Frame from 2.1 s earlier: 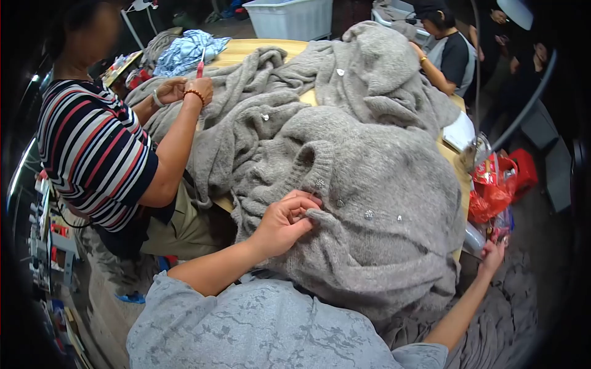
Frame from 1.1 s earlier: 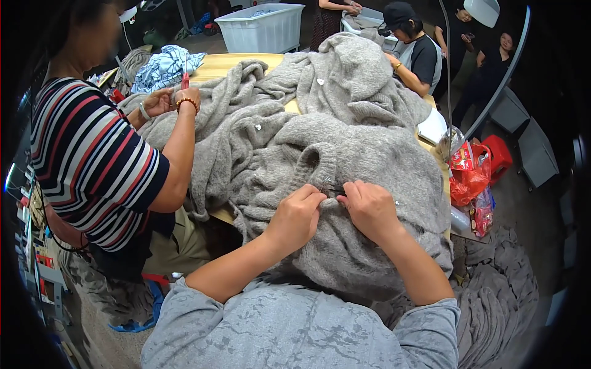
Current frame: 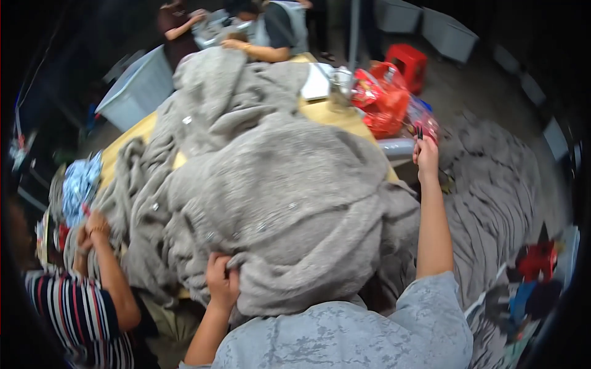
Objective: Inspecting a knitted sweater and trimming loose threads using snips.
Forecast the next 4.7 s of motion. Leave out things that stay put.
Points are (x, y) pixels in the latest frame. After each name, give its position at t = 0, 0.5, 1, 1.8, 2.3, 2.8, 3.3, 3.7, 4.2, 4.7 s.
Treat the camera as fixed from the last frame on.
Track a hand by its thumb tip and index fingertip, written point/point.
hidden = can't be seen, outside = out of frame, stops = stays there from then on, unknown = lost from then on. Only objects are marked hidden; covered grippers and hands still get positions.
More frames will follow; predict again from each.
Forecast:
small black thread snips: (420, 135) (392, 171) hidden hidden hidden hidden hidden hidden hidden hidden
grey knitted cardigan with sparkly buttons: (286, 212) (290, 210) (293, 210) (257, 230) (261, 234) (254, 233) (257, 237) (257, 238) (268, 233) (276, 229)
left hand: (232, 268)/(232, 260) (226, 281)/(220, 271) (235, 274)/(228, 263) (227, 257)/(226, 246) (226, 249)/(220, 239) (237, 247)/(231, 241) (238, 251)/(236, 250) (225, 251)/(215, 237) (215, 249)/(208, 236) (245, 256)/(245, 247)
right hand: (419, 137)/(414, 139) (397, 165)/(396, 166) (409, 147)/(407, 147) (228, 229)/(225, 225) (231, 232)/(232, 235) (242, 245)/(232, 237) (240, 240)/(240, 242) (230, 243)/(230, 239) (240, 267)/(239, 253) (270, 255)/(269, 249)

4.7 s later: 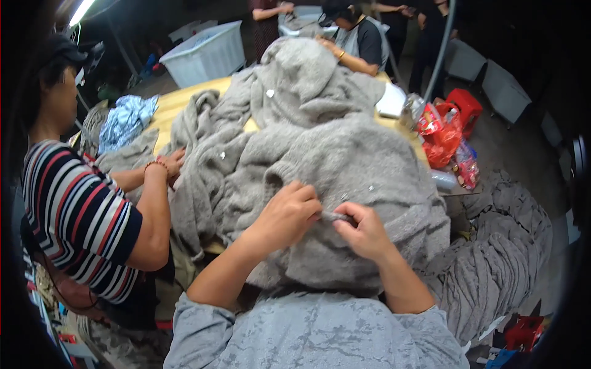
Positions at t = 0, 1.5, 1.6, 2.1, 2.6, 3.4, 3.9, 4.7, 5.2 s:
grey knitted cardigan with sparkly buttons: (349, 201) (349, 200) (350, 200) (366, 204) (366, 200) (362, 200) (347, 197) stops
left hand: (313, 218)/(319, 209) (308, 224)/(315, 219) (308, 221)/(315, 217) (301, 211)/(310, 204) (304, 211)/(309, 204) (305, 211)/(309, 202) (309, 212)/(314, 206) (316, 213)/(317, 204) (315, 210)/(318, 205)
right hand: (335, 223)/(334, 219) (319, 204)/(320, 203) (316, 208)/(319, 206) (314, 199)/(315, 202) (315, 215)/(320, 211) (314, 214)/(321, 209) (327, 212)/(327, 208) (330, 204)/(329, 204) (331, 208)/(332, 204)

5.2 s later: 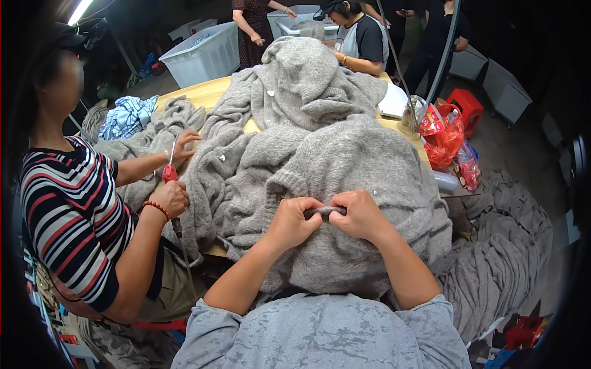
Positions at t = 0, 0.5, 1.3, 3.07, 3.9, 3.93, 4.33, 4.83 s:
grey knitted cardigan with sparkly buttons: (351, 201) (352, 202) (351, 200) (361, 203) stops
left hand: (319, 215)/(322, 209) (320, 216)/(324, 210) (327, 220)/(326, 218) (339, 230)/(344, 224) (340, 216)/(346, 208) (340, 215)/(346, 208) (342, 215)/(344, 209) (343, 212)/(342, 211)
right hand: (336, 213)/(337, 209) (336, 215)/(336, 207) (337, 221)/(336, 218) (351, 208)/(349, 203) (352, 216)/(348, 211) (353, 217)/(349, 210) (357, 217)/(352, 208) (354, 214)/(353, 213)

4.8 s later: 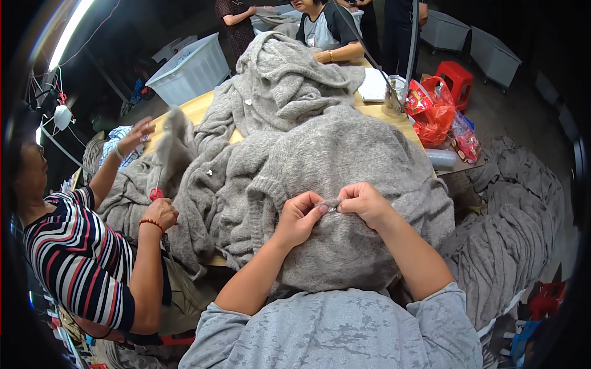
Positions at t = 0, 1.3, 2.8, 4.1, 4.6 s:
left hand: (327, 208)/(326, 207) (321, 213)/(320, 206) (350, 213)/(358, 206) (352, 205)/(354, 200) (347, 205)/(350, 200)
right hand: (338, 208)/(338, 207) (365, 218)/(370, 213) (360, 194)/(359, 190) (367, 204)/(366, 197) (367, 202)/(365, 196)

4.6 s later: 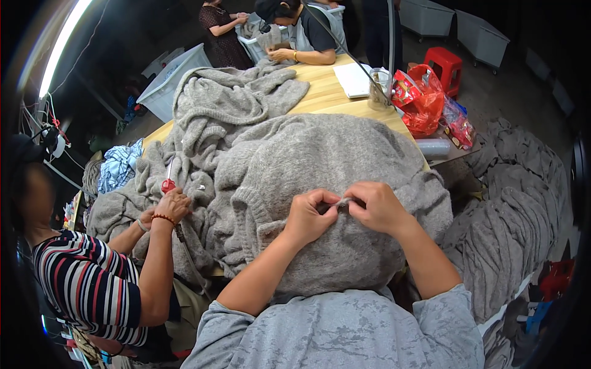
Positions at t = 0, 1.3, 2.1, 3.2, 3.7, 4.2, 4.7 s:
grey knitted cardigan with sparkly buttons: (332, 198) (314, 211) (333, 227) hidden hidden hidden hidden
grey knitted cardigan with sparkly buttons: hidden hidden hidden (310, 207) (304, 184) (296, 229) (323, 209)
left hand: (333, 208)/(336, 202) (274, 201)/(270, 185) (262, 358)/(274, 344) (292, 237)/(294, 221) (264, 242)/(256, 214) (283, 288)/(293, 275) (302, 217)/(307, 200)
right hand: (352, 204)/(350, 197) (328, 229)/(319, 200) (316, 265)/(301, 234) (411, 196)/(409, 178) (427, 117)/(413, 115) (401, 248)/(400, 238) (391, 165)/(391, 159)

